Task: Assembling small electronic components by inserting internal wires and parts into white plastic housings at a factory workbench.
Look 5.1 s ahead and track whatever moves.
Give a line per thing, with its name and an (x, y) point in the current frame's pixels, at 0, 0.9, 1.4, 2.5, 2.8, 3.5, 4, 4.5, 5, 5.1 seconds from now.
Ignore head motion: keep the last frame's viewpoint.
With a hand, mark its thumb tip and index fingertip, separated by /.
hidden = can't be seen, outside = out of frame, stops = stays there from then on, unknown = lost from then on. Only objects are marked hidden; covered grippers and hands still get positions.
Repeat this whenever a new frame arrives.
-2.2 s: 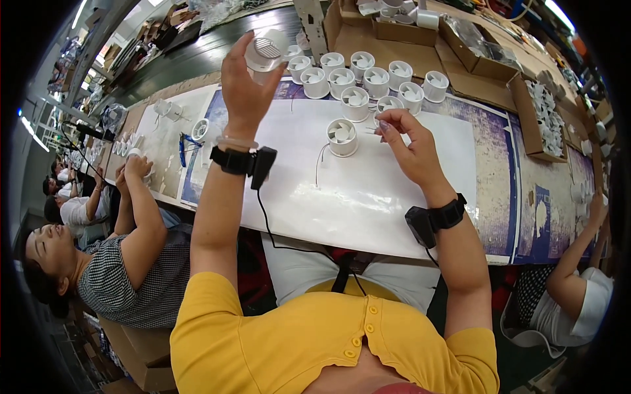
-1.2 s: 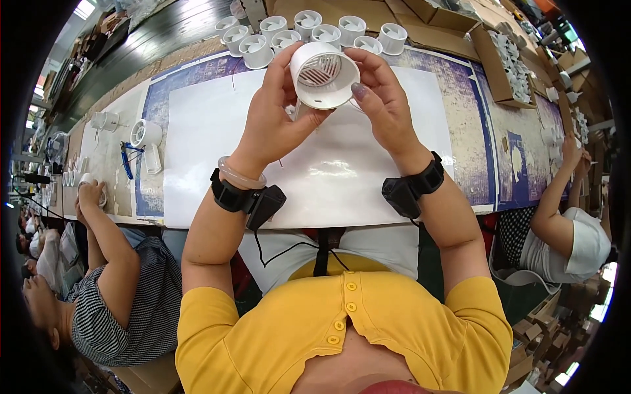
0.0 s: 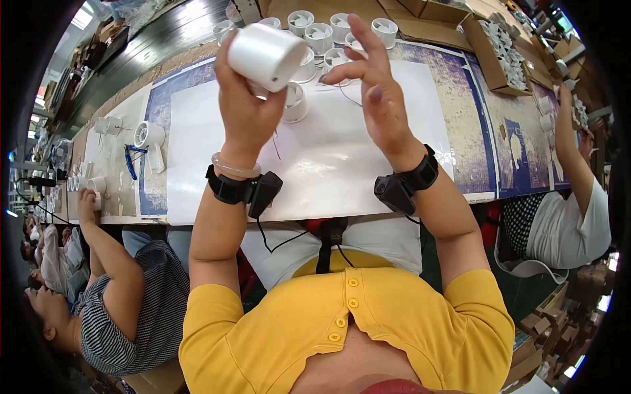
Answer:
white fan housing with grille: (266, 57) (286, 61) (265, 85) (282, 58) (291, 55) (308, 60) (309, 60) (301, 55) stops
white fan motor insert with wires: (294, 102) (329, 106) (340, 98) (352, 57) (367, 45) (393, 45) (386, 50) (380, 50) (345, 68) (342, 73)
left hand: (284, 76)/(245, 37) (284, 83)/(274, 48) (241, 85)/(259, 61) (279, 85)/(283, 53) (284, 83)/(287, 55) (295, 91)/(306, 60) (300, 92)/(306, 60) (296, 85)/(294, 54) (300, 81)/(295, 55) (301, 81)/(295, 56)
right hand: (368, 92)/(328, 67) (321, 124)/(329, 87) (330, 113)/(340, 77) (351, 65)/(350, 39) (363, 54)/(367, 29) (364, 50)/(397, 29) (350, 55)/(395, 29) (347, 59)/(388, 29) (325, 82)/(351, 44) (323, 87)/(346, 49)

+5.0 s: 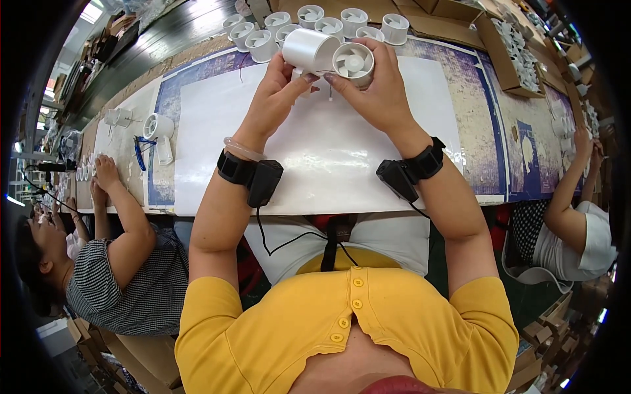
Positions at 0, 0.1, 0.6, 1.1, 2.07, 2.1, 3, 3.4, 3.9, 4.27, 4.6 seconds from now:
white fan housing with grille: (311, 51) (312, 53) (318, 66) (315, 68) (311, 68) (311, 68) (315, 66) (320, 69) stops
white fan motor insert with wires: (353, 64) (350, 68) (352, 93) (348, 96) (339, 100) stops
left hand: (307, 76)/(303, 50) (308, 76)/(303, 51) (310, 85)/(308, 65) (306, 86)/(305, 65) (311, 89)/(314, 69) (311, 89)/(314, 69) (306, 83)/(307, 60) (309, 90)/(314, 64) (314, 92)/(314, 61) stops
right hand: (333, 77)/(359, 40) (331, 83)/(354, 44) (341, 101)/(349, 55) (326, 114)/(314, 101) (335, 87)/(331, 78) (334, 86)/(331, 77) (331, 85)/(331, 76) (334, 85)/(332, 75) (332, 86)/(330, 75) (326, 88)/(324, 75) (331, 85)/(327, 74)

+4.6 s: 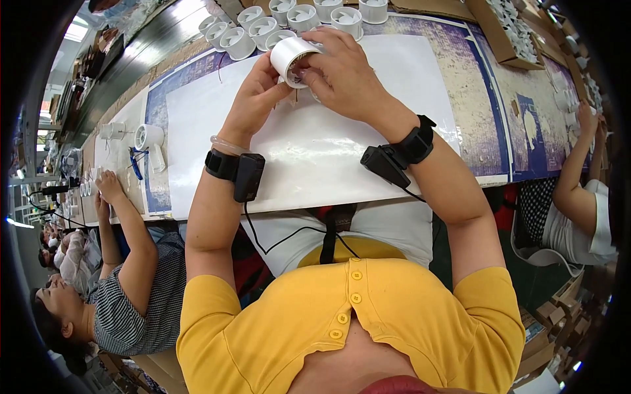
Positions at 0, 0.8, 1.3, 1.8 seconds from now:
right hand: (308, 73)/(304, 63) (308, 82)/(301, 75) (313, 85)/(303, 76) (314, 83)/(306, 75)

